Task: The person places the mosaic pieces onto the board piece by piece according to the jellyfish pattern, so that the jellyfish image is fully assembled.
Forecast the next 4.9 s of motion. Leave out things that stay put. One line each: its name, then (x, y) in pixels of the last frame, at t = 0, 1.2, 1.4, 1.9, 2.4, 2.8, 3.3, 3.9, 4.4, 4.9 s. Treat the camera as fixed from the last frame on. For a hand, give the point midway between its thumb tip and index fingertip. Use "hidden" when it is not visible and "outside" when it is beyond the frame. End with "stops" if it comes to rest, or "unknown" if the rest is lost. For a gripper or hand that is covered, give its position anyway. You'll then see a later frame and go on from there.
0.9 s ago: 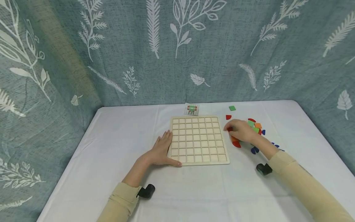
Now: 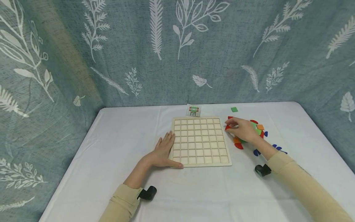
red quarter-circle tile: (227, 128) (211, 127) stops
green square tile: (254, 125) (254, 125) (250, 125) (241, 124) (214, 124) (204, 127) stops
green square tile: (234, 109) (234, 109) (234, 109) (234, 109) (234, 109) (234, 109) (234, 109) (233, 113) (202, 124) (198, 126)
right hand: (217, 126) (209, 122) (226, 122) (232, 124) (207, 124) (197, 126) (224, 109) (226, 113) (197, 123) (193, 125)

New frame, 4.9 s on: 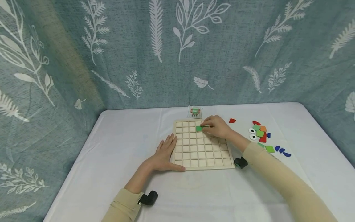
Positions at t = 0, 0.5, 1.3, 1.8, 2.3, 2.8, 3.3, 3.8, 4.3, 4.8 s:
green square tile: (256, 128) (254, 127) (250, 127) (210, 128) (192, 129) stops
red quarter-circle tile: (232, 121) (232, 121) (232, 121) (232, 121) (232, 121) (232, 121) (232, 121) (232, 124) (223, 122) (189, 129)
right hand: (195, 127) (243, 126) (241, 127) (205, 128) (186, 131) (189, 126) (223, 121) (223, 123) (215, 123) (183, 129)

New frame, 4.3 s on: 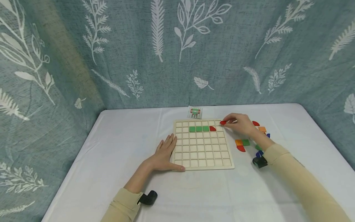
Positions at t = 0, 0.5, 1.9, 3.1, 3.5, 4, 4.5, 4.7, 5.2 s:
red quarter-circle tile: (223, 123) (189, 129) (186, 130) stops
orange square tile: (239, 142) hidden (239, 142) (213, 134) stops
red quarter-circle tile: (241, 149) (241, 149) (241, 149) (241, 149) (241, 149) (239, 150) (238, 148) (234, 145) (215, 140)
right hand: (215, 123) (183, 129) (232, 142) (207, 135) (224, 142) (230, 148) (229, 149) (225, 146) (208, 141)

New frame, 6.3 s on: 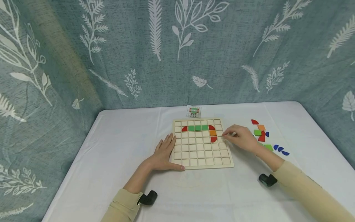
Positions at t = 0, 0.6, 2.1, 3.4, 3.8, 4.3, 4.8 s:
green square tile: (245, 140) (244, 140) (207, 140) stops
lime green square tile: (257, 133) (257, 133) (257, 133) (257, 133) (257, 133) (257, 133) (250, 131)
right hand: (216, 136) (237, 140) (238, 142) (193, 141) (208, 138) (249, 134) (242, 133)

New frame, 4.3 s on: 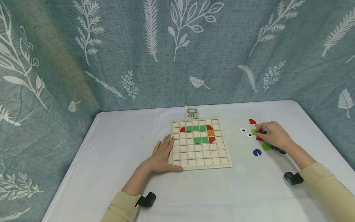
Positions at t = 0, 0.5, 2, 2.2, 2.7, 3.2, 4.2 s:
lime green square tile: (255, 132) (247, 131) (190, 141) stops
red quarter-circle tile: (260, 133) (260, 133) (260, 133) (260, 133) (260, 133) (253, 132) (209, 136)
right hand: (246, 133) (239, 132) (197, 140) (215, 136) (250, 132) (245, 132) (202, 136)

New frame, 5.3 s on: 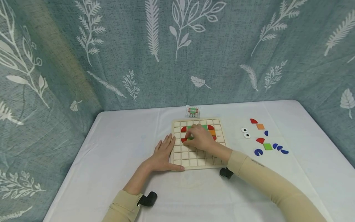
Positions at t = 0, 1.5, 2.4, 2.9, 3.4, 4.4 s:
orange square tile: (260, 126) (257, 127) (208, 130) (187, 135) stops
right hand: (178, 141) (249, 126) (200, 129) (180, 135) (178, 135) (238, 134)

